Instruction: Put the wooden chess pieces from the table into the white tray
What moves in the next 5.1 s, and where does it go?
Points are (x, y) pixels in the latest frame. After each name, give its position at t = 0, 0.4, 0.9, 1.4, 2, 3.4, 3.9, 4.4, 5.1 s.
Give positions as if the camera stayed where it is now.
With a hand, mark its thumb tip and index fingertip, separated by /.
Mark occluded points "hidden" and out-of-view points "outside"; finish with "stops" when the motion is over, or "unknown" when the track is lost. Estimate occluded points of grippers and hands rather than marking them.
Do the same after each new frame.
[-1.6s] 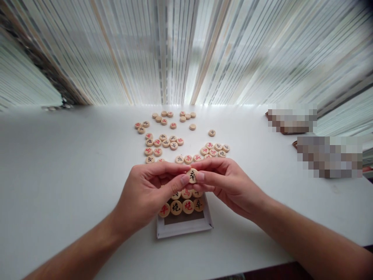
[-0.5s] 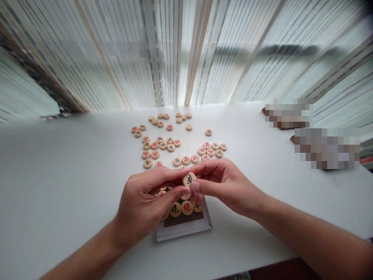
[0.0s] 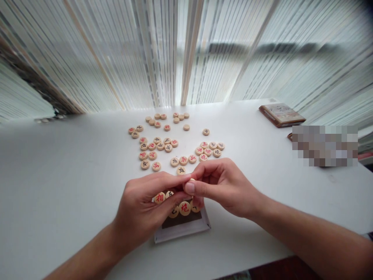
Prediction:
wooden chess piece with black 卒: (190, 185) (187, 183) (187, 184) (188, 185) (188, 186) (185, 180) (185, 177) (184, 175) (183, 181)
left hand: (186, 194)/(197, 178) (183, 189)/(195, 173) (184, 191)/(196, 176) (184, 193)/(198, 178) (184, 193)/(195, 177) (181, 185)/(183, 177) (187, 192)/(184, 171) (184, 182)/(188, 167) (184, 186)/(192, 170)
right hand: (183, 198)/(188, 190) (187, 208)/(178, 181) (186, 190)/(179, 184) (188, 197)/(181, 187) (190, 185)/(179, 182) (186, 191)/(182, 170) (185, 188)/(183, 172) (189, 187)/(187, 174) (187, 187)/(182, 175)

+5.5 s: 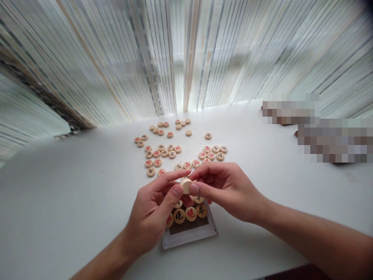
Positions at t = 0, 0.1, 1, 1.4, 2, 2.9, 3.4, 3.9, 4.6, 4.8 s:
wooden chess piece with black 卒: (186, 186) (187, 187) (193, 189) (193, 191) (192, 191) (188, 185) (181, 188) (188, 192) (191, 187) (192, 190)
left hand: (185, 186)/(194, 173) (186, 185)/(197, 175) (200, 199)/(203, 180) (197, 195)/(204, 181) (196, 197)/(201, 183) (192, 190)/(197, 177) (196, 201)/(183, 183) (194, 194)/(193, 180) (196, 197)/(192, 182) (194, 193)/(193, 186)
right hand: (186, 197)/(190, 186) (187, 199)/(192, 187) (184, 209)/(194, 195) (185, 197)/(197, 199) (189, 212)/(196, 197) (188, 186)/(194, 187) (190, 193)/(190, 183) (185, 202)/(188, 182) (190, 197)/(189, 185) (192, 196)/(190, 189)

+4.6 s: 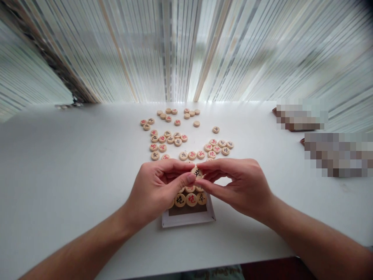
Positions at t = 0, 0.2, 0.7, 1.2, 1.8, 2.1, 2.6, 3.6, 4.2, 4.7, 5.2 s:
wooden chess piece with black 卒: (197, 173) (197, 176) (205, 203) (203, 201) stops
left hand: (202, 183)/(200, 168) (200, 179)/(200, 173) (183, 162)/(188, 160) (183, 163)/(189, 160) (183, 163)/(189, 160) (183, 163)/(189, 160) (182, 161)/(186, 159) (167, 149)/(171, 151) (168, 151)/(171, 154) (169, 151)/(173, 155) (173, 154)/(175, 158)
right hand: (195, 183)/(195, 172) (197, 182)/(196, 176) (210, 208)/(206, 208) (209, 204)/(207, 208) (202, 202)/(219, 212) (201, 201)/(218, 211) (201, 194)/(213, 195) (223, 134)/(225, 144) (230, 129)/(228, 137) (215, 141)/(212, 138) (211, 145)/(213, 145)

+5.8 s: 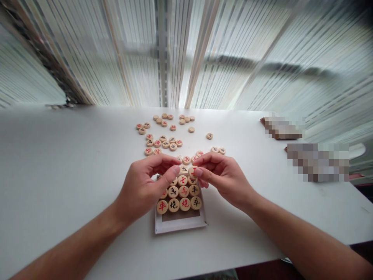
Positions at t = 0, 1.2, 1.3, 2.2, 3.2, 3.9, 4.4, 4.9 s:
wooden chess piece with red 兵: (193, 172) (192, 178) (191, 176) hidden (202, 181) (196, 178) (196, 178) (193, 175)
left hand: (181, 168)/(183, 167) (191, 179)/(195, 176) (191, 178)/(197, 174) (197, 191)/(209, 175) (196, 192)/(214, 174) (194, 185)/(201, 172) (195, 188)/(199, 170) (191, 182)/(194, 172)
right hand: (191, 177)/(194, 168) (190, 182)/(189, 184) (192, 178)/(189, 179) (189, 190)/(199, 188) (191, 197)/(201, 187) (192, 203)/(196, 183) (191, 201)/(195, 178) (191, 186)/(192, 174)

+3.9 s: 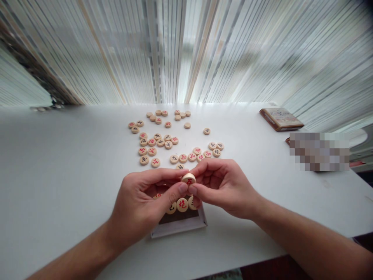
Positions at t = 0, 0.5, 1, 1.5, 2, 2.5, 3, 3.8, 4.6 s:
wooden chess piece with red 兵: (189, 180) (189, 180) (186, 177) (188, 175) (184, 173) (186, 174) (187, 178) (191, 187) (190, 186)
left hand: (189, 187)/(196, 172) (191, 189)/(194, 170) (185, 183)/(189, 173) (184, 184)/(185, 169) (188, 183)/(188, 165) (183, 175)/(195, 168) (188, 186)/(192, 167) (192, 194)/(198, 178) (188, 192)/(198, 178)
right hand: (185, 208)/(191, 184) (184, 205)/(189, 179) (185, 187)/(185, 175) (187, 186)/(183, 167) (191, 174)/(183, 170) (189, 184)/(186, 171) (188, 180)/(192, 183) (182, 197)/(198, 192) (186, 188)/(196, 193)

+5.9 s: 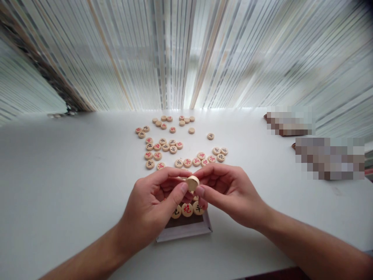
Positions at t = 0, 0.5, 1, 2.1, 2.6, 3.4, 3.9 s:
wooden chess piece with red 兵: (192, 184) (192, 187) (190, 186) (174, 232) (168, 232) (164, 230) (164, 230)
left hand: (191, 184)/(195, 178) (200, 189)/(201, 183) (194, 183)/(206, 178) (154, 180)/(158, 172) (157, 183)/(162, 176) (157, 182)/(163, 174) (156, 180)/(159, 172)
right hand: (189, 202)/(192, 184) (190, 198)/(188, 184) (193, 193)/(187, 178) (174, 240)/(173, 241) (166, 240)/(168, 234) (168, 252)/(168, 239) (173, 234)/(175, 233)

